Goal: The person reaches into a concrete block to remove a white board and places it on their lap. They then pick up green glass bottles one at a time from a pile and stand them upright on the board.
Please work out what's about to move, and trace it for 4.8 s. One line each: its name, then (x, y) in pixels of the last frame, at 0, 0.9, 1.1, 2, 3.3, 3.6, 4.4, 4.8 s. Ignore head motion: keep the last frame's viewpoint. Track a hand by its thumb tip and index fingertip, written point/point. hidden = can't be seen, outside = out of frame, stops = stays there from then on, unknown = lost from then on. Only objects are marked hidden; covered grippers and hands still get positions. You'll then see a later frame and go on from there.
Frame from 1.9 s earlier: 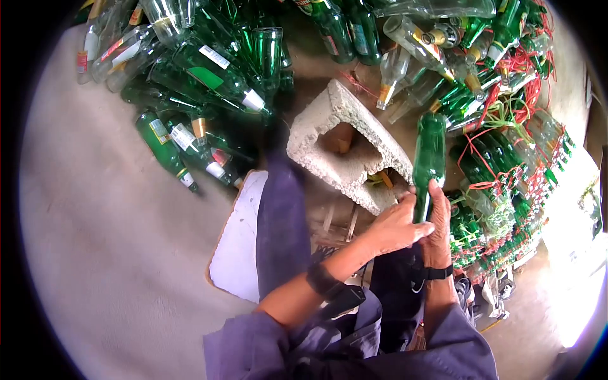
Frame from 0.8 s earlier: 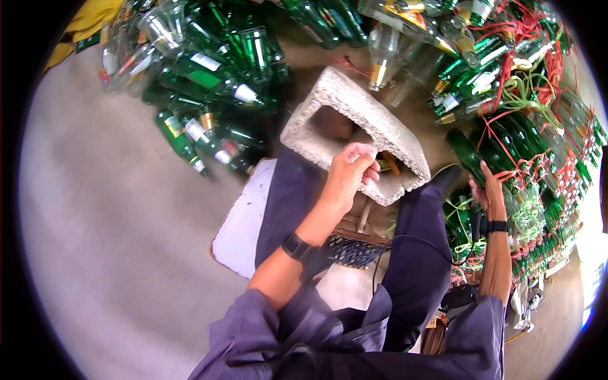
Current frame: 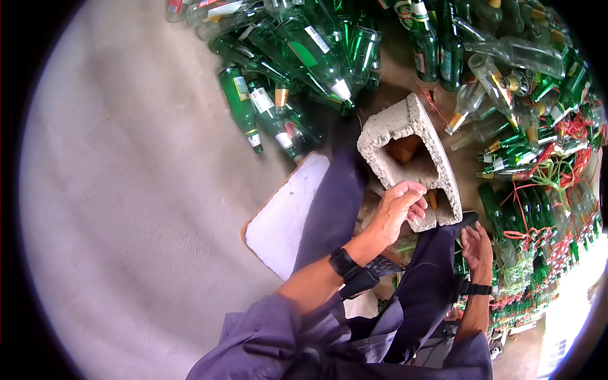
green bottle with white labels: (317, 57) (317, 57) (317, 57) (320, 56) (308, 47) (312, 47) stops
plain green glass bottle: (363, 55) (363, 55) (363, 55) (381, 56) (370, 62) (372, 64) (376, 69) (369, 63)
left hand: (418, 189)/(423, 191) (340, 134)/(334, 123) (344, 134)/(338, 124) (356, 132)/(355, 123) (310, 97)/(317, 100) (304, 92)/(316, 101) (316, 88)/(324, 88) (328, 91)/(332, 90)
right hand: (479, 220)/(469, 226) (368, 81)/(356, 99) (374, 81)/(359, 97) (383, 80)/(362, 91) (351, 66)/(344, 86) (350, 69)/(344, 85) (354, 94)/(359, 112) (348, 82)/(353, 101)

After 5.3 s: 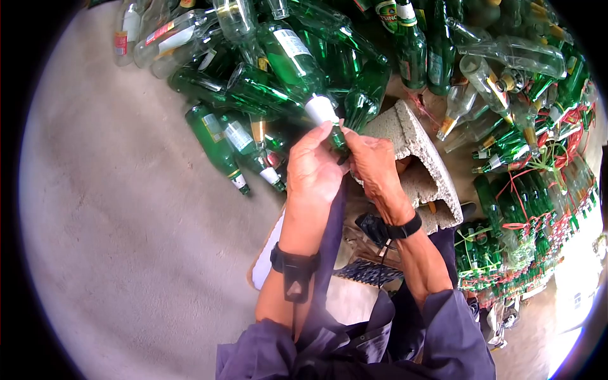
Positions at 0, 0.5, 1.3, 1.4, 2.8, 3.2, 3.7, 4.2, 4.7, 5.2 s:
green bottle with white labels: (296, 74) (295, 71) (295, 68) (295, 68) (296, 66) (303, 67) (297, 68) (309, 66) (301, 67) (302, 66)
plain green glass bottle: (365, 97) (339, 102) (337, 101) (335, 98) (340, 97) (347, 98) (339, 96) (353, 99) (344, 100) (347, 104)
left hand: (322, 122)/(330, 117) (322, 118)/(333, 116) (327, 111)/(339, 114) (328, 112)/(341, 112) (331, 109)/(342, 109) (329, 109)/(345, 111) (329, 107)/(343, 108) (336, 109)/(352, 109) (340, 119)/(345, 116) (343, 111)/(346, 111)
right hand: (346, 127)/(347, 152) (336, 150)/(350, 166) (366, 145)/(370, 151) (370, 152)/(372, 152) (391, 133)/(389, 135) (434, 161)/(444, 150) (436, 147)/(439, 131) (411, 147)/(410, 125) (409, 148)/(408, 128) (406, 143)/(408, 133)

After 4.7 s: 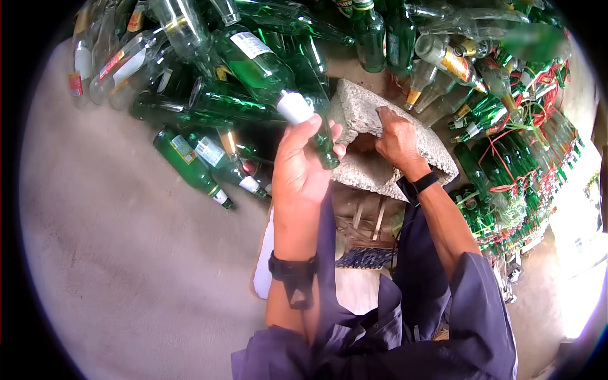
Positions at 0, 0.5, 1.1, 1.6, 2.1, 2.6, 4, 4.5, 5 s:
green bottle with white labels: (260, 72) (262, 72) (293, 90) (300, 103) (305, 115) (309, 119) (311, 116) (303, 109) (318, 139)
plain green glass bottle: (312, 99) (315, 103) (333, 110) (334, 119) (333, 129) (335, 133) (335, 133) (334, 133) (348, 154)
wooden stool with woven seat: (366, 245) (366, 245) (366, 245) (366, 245) (372, 245) (375, 246) (382, 247) (409, 257) (407, 304)
left hand: (310, 120)/(315, 116) (312, 111)/(315, 110) (313, 110)/(322, 111) (322, 114)/(321, 114) (320, 119)/(321, 118) (318, 125)/(324, 120) (325, 126)/(328, 124) (329, 129)/(330, 123) (356, 148)/(355, 133)
right hand: (384, 133)/(380, 113) (381, 127)/(381, 118) (381, 127)/(384, 121) (385, 141)/(387, 121) (375, 248)/(376, 235) (382, 246)/(380, 245) (377, 253)/(381, 240) (395, 245)/(408, 227) (442, 249)/(439, 244)

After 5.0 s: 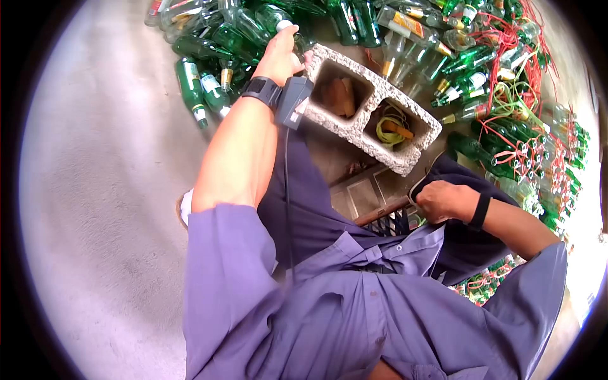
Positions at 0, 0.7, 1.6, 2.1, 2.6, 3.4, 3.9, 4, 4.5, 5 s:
green bottle with white labels: (275, 20) (274, 21) (269, 22) (267, 19) outside (481, 65) (482, 68) (477, 72) (473, 72) (481, 68)
plain green glass bottle: (300, 46) hidden hidden (285, 43) (289, 38) (404, 45) (425, 64) (424, 71) (429, 67) (433, 85)
left hand: (303, 34)/(304, 28) (296, 21)/(298, 29) (277, 22)/(279, 28) (271, 30)/(275, 35) (282, 23)/(288, 27) (450, 98)/(436, 82) (457, 128)/(446, 98) (454, 130)/(441, 100) (449, 143)/(440, 87) (402, 100)/(399, 87)
right hand: (436, 211)/(430, 209) (504, 282)/(514, 272) (384, 146)/(385, 137) (368, 118)/(368, 124) (347, 68)/(340, 91) (447, 70)/(433, 51) (458, 87)/(446, 65) (454, 90)/(440, 70) (450, 92)/(438, 71) (452, 99)/(450, 81)

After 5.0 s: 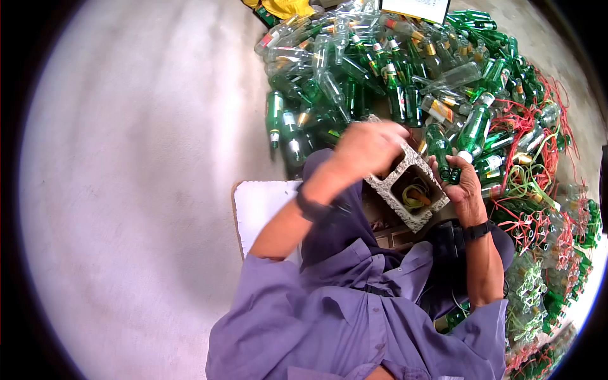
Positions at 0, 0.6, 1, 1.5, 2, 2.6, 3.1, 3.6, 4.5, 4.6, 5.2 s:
white board: (266, 215) (266, 215) (282, 219) (280, 149) (347, 57) (377, 149) (387, 147) (391, 148) (392, 158) stops
green bottle with white labels: (473, 135) (475, 136) (474, 138) (479, 137) (486, 130) (517, 142) (485, 124) (456, 116) (428, 115) (429, 118) (422, 126)
plain green glass bottle: (438, 147) (441, 147) (441, 150) (444, 150) (451, 140) (483, 138) (454, 134) (425, 136) (404, 135) (405, 135) (405, 147)
left hand: (399, 137)/(402, 133) (283, 184)/(280, 185) (287, 179)/(282, 178) (251, 114)/(240, 108) outside (337, 112)/(333, 113) (342, 121)/(341, 119) (350, 115)/(343, 112) (367, 118)/(363, 110) (370, 119)/(362, 105) (404, 151)/(411, 128)
right hand: (448, 157)/(452, 147) (453, 152)/(452, 148) (450, 154)/(451, 151) (454, 153)/(451, 152) (463, 146)/(461, 145) (493, 147)/(487, 143) (466, 142)/(464, 137) (441, 147)/(441, 138) (420, 138)/(411, 142) (421, 137)/(411, 141) (416, 139)/(409, 140)

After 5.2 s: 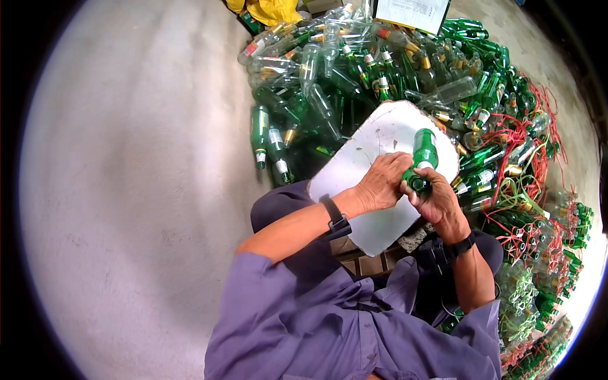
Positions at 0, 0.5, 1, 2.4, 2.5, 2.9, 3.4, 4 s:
green bottle with white labels: (425, 154) (417, 154) (417, 155) (407, 151) (410, 147) (414, 163) (399, 144) (400, 146)
plain green glass bottle: (407, 176) (400, 179) (398, 166) (389, 170) (387, 171) (385, 172) (372, 152) (371, 155)
left hand: (406, 181)/(414, 157) (401, 186)/(406, 165) (411, 169)/(413, 151) (400, 171)/(405, 149) (399, 170)/(400, 148) (392, 180)/(391, 161) (381, 153)/(374, 143) (384, 169)/(363, 146)
right hand: (418, 168)/(410, 168) (418, 166)/(407, 173) (421, 176)/(427, 159) (403, 160)/(408, 145) (407, 155)/(413, 144) (419, 151)/(426, 154) (399, 135)/(410, 135) (393, 155)/(405, 140)

